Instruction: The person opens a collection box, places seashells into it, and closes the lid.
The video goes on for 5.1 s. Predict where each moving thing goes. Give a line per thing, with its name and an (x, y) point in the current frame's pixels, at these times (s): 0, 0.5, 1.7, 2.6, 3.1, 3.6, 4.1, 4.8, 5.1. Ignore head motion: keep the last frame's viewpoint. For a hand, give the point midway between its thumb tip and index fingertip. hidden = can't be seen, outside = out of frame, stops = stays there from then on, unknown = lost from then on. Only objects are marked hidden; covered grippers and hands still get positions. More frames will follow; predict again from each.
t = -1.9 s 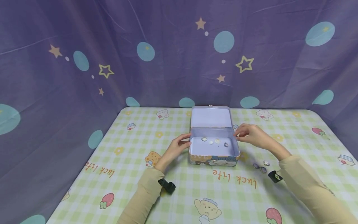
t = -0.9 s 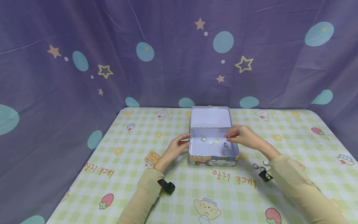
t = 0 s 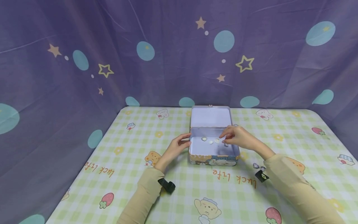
right hand: (218, 140) (224, 140) (244, 147) (254, 153) (258, 160) stops

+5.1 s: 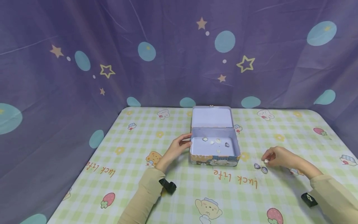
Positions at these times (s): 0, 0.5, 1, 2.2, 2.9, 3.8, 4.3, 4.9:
white seashell: (266, 161) (263, 156) (259, 153) (252, 143) (245, 139) (235, 138) (229, 139) (221, 140)
right hand: (259, 163) (257, 158) (254, 153) (246, 143) (239, 139) (230, 139) (224, 139) (216, 141)

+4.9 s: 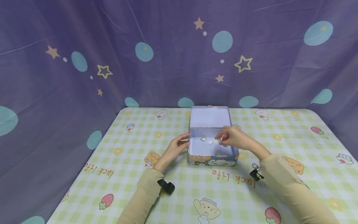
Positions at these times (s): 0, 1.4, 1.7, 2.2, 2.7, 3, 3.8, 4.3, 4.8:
right hand: (214, 141) (213, 143) (221, 143) (232, 145) (242, 151) (244, 154) (247, 165) stops

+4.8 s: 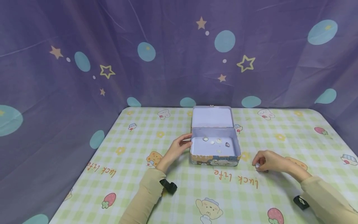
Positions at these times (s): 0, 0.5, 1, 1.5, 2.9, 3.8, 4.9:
purple-gray seashell: (257, 166) (258, 165) (258, 163) (257, 156) (249, 141) (238, 138) (231, 142)
right hand: (250, 168) (251, 167) (251, 165) (250, 157) (242, 142) (232, 140) (226, 144)

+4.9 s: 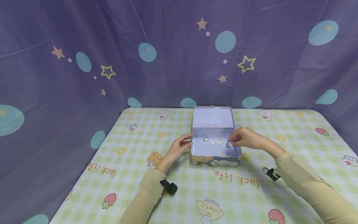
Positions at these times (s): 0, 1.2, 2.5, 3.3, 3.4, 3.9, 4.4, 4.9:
purple-gray seashell: (232, 142) (232, 154) stops
right hand: (227, 144) (248, 151) (256, 168) (259, 170) (259, 171) (259, 171) (259, 171) (256, 166)

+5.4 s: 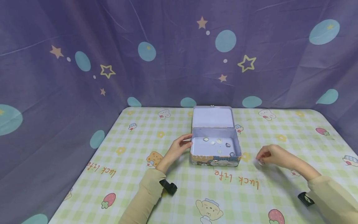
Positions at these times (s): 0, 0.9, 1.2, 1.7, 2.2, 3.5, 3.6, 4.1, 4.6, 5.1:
purple-rimmed seashell: (260, 162) (255, 149) (251, 145) (239, 140) (230, 138) (209, 139) (209, 140) (205, 146) stops
right hand: (255, 160) (249, 147) (244, 143) (232, 139) (223, 137) (203, 139) (203, 139) (203, 139) (215, 130) (225, 121)

